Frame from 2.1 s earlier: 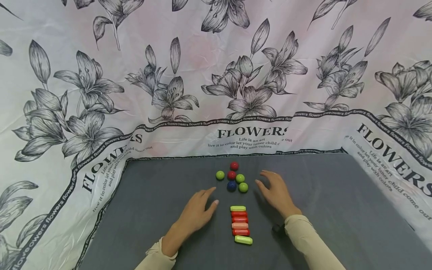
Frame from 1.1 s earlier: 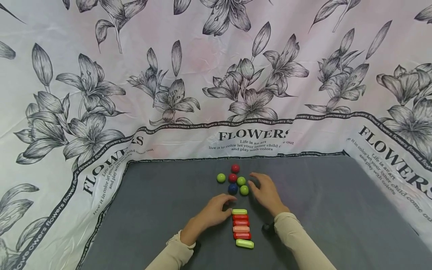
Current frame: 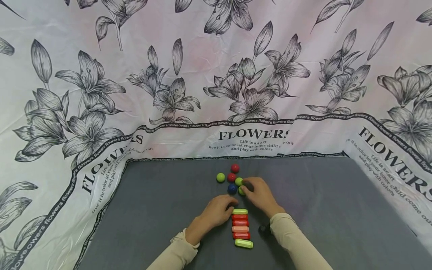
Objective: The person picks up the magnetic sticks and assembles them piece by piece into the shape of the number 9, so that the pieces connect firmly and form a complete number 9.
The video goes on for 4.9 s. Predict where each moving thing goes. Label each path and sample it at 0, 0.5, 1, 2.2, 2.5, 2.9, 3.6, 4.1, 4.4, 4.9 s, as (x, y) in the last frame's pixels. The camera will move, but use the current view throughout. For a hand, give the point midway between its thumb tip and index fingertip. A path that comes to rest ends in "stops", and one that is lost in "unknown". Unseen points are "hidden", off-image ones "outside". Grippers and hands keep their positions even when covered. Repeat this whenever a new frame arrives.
green magnetic ball: (242, 191) (245, 190) (251, 193) (256, 198) (254, 201) (252, 201) stops
light green magnetic stick: (240, 211) (242, 211) (242, 212) (239, 205) (237, 203) (239, 203) stops
right hand: (245, 184) (244, 189) (250, 190) (254, 196) (253, 198) (250, 200) (249, 201) stops

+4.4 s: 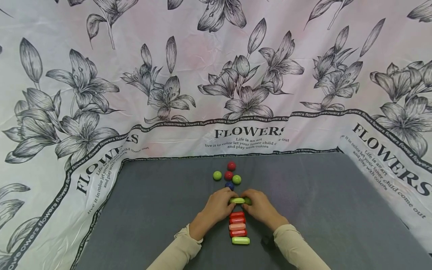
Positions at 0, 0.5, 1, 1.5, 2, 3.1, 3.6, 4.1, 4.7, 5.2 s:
green magnetic ball: (217, 175) (217, 175) (217, 175) (217, 175) (217, 175) (219, 189) (222, 199) stops
left hand: (240, 200) (238, 196) (222, 172) (220, 168) (224, 171) (227, 188) (230, 197) (232, 199) stops

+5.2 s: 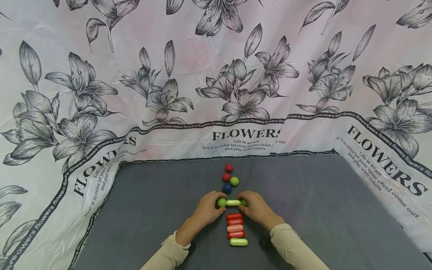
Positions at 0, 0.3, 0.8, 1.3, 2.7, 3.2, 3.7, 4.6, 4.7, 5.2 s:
left hand: (229, 201) (229, 202) (228, 203) (227, 202) (228, 202) (227, 201) (231, 208) (238, 214) stops
right hand: (241, 202) (240, 203) (241, 203) (240, 202) (235, 218) (238, 208) (238, 200) (233, 200) stops

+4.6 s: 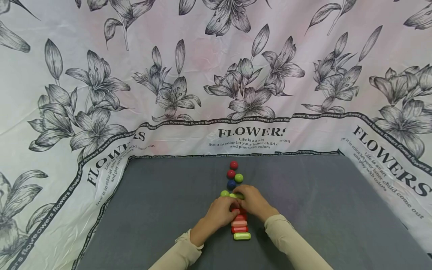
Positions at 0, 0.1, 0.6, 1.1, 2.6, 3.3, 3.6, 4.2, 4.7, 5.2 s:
red magnetic stick: (239, 212) (238, 212) (236, 211) (232, 208) (221, 202) (224, 206) (224, 207) stops
left hand: (242, 210) (242, 210) (240, 210) (235, 207) (225, 202) (228, 205) stops
right hand: (238, 196) (238, 196) (237, 196) (238, 196) (238, 197) (237, 197) (237, 198) (237, 198) (240, 188) (246, 176)

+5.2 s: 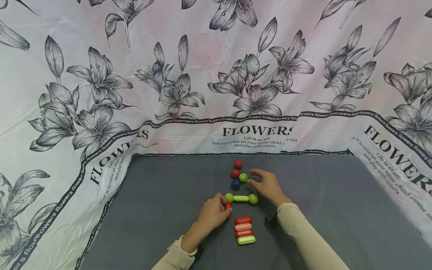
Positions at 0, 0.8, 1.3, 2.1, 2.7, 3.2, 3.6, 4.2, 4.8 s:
green magnetic ball: (243, 178) (243, 178) (243, 177) (247, 177) (245, 185) (245, 206) (238, 219) (233, 227) (229, 226)
right hand: (251, 176) (247, 175) (245, 177) (249, 178) (248, 185) (248, 206) (240, 219) (235, 226) (232, 225)

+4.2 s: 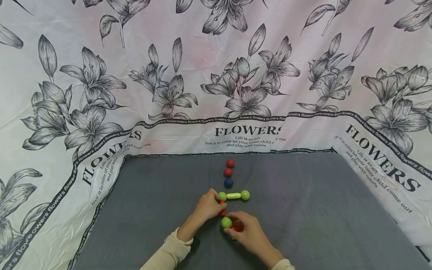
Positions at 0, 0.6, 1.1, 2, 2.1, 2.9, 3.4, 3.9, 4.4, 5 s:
green magnetic ball: (226, 223) (223, 222) (222, 221) (219, 220) (219, 220) (219, 220) (218, 219) (219, 217) stops
right hand: (228, 222) (225, 221) (224, 221) (237, 211) (239, 209) (238, 213) (235, 213) (233, 213) (230, 215) (230, 216)

